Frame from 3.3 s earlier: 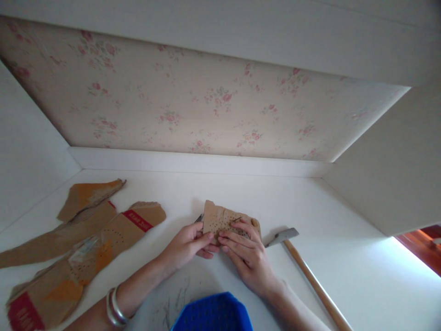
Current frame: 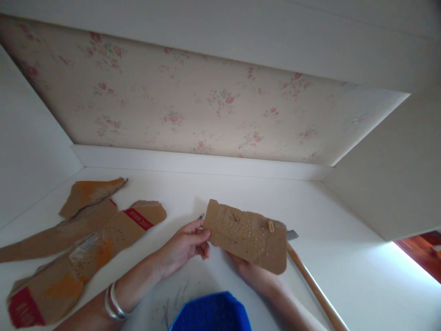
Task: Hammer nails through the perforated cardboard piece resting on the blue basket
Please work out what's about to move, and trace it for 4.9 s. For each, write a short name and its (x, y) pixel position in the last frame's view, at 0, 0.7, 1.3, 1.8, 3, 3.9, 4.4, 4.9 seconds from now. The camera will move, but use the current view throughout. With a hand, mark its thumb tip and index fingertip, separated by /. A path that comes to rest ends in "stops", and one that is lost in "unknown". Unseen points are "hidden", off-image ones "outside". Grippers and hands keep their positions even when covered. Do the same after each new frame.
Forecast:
perforated cardboard piece: (246, 236) (224, 217) (209, 202) (197, 200) (212, 219) (213, 230) (214, 233) (213, 226)
thin metal nail: hidden (222, 236) (219, 236) (207, 223) hidden hidden hidden hidden
left hand: (213, 234)/(213, 232) (208, 236)/(209, 226) (197, 221)/(194, 217) (191, 219)/(192, 217) (211, 230)/(215, 223) (208, 237)/(213, 234) (210, 242)/(214, 237) (206, 233)/(209, 230)
right hand: (231, 245)/(224, 238) (231, 240)/(223, 238) (226, 239)/(224, 245) (210, 222)/(211, 230) (225, 228)/(221, 229) (227, 221)/(223, 221) (224, 223)/(217, 224) (239, 216)/(234, 214)

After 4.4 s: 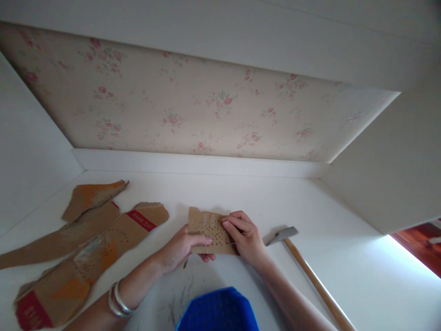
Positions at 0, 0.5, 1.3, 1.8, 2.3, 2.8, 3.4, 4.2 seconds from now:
perforated cardboard piece: (217, 232) (215, 225) (223, 226) (224, 229) (223, 228) (205, 203) (208, 207) (224, 230)
thin metal nail: (224, 231) (224, 231) (224, 231) (224, 231) (220, 230) (217, 230) (208, 231) (208, 231)
left hand: (213, 241)/(217, 236) (209, 232)/(212, 229) (208, 232)/(212, 231) (209, 234)/(211, 232) (207, 232)/(209, 231) (193, 215)/(193, 219) (197, 216)/(198, 217) (218, 240)/(222, 229)
right hand: (226, 222)/(219, 223) (241, 214)/(235, 213) (223, 242)/(219, 239) (224, 243)/(223, 239) (220, 241)/(218, 240) (221, 232)/(222, 248) (213, 235)/(218, 242) (228, 224)/(224, 221)

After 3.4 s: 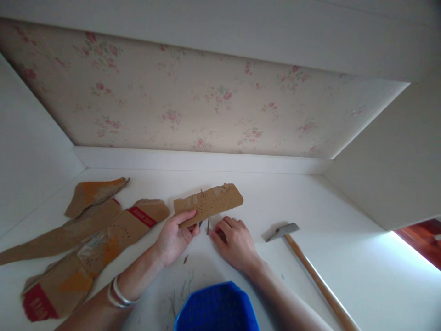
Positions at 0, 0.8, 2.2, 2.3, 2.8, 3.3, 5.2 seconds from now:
perforated cardboard piece: (208, 203) (223, 226) (210, 202) (200, 199) (203, 239) (209, 248) outside
thin metal nail: (203, 194) hidden (224, 214) (224, 214) hidden hidden (221, 225)
left hand: (196, 213)/(198, 213) (218, 236)/(222, 225) (198, 220)/(199, 217) (195, 221)/(195, 219) (190, 256)/(191, 239) unknown
right hand: (213, 231)/(218, 238) (228, 220)/(224, 217) (224, 220)/(216, 224) (225, 220)/(217, 224) (224, 237)/(217, 242) (236, 216)/(229, 213) (261, 323)/(254, 298)

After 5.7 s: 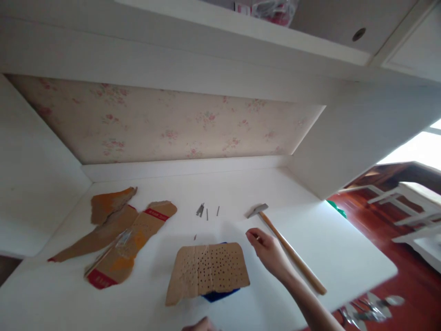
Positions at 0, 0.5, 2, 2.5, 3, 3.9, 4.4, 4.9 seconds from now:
perforated cardboard piece: (209, 270) (209, 270) (209, 270) (209, 270) (209, 270) (213, 250) (218, 242) (220, 244)
thin metal nail: (218, 211) hidden (248, 249) (231, 253) (232, 251) (243, 245) (248, 241) (245, 236)
right hand: (247, 233)/(244, 239) (220, 219)/(217, 215) (252, 251)/(248, 249) (237, 255)/(231, 253) (236, 256)/(230, 252) (237, 252)/(229, 250) (251, 238)/(247, 237) (246, 231)/(243, 232)

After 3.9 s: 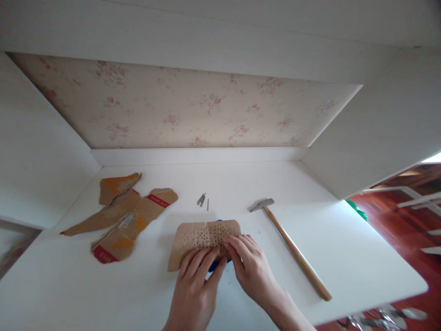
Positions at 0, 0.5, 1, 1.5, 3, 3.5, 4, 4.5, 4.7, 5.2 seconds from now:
perforated cardboard piece: (206, 243) (211, 236) (214, 237) (214, 238) (215, 236) (216, 239) (222, 237) stops
thin metal nail: (237, 241) (244, 238) (242, 232) (235, 236) hidden (233, 232) (239, 233) stops
left hand: (216, 270)/(228, 259) (212, 266)/(228, 260) (211, 268)/(227, 256) (216, 267)/(227, 255) (235, 235)/(239, 239) (230, 231)/(232, 229) (234, 232)/(235, 230) (234, 234)/(235, 232) (235, 235)/(237, 234) (234, 236)/(236, 236)
right hand: (232, 247)/(223, 244) (248, 235)/(245, 233) (245, 226)/(241, 226) (241, 238)/(234, 234) (240, 242)/(237, 239) (253, 233)/(252, 226) (252, 236)/(247, 228) (251, 237)/(247, 230) (250, 237)/(245, 233) (249, 237)/(243, 237)

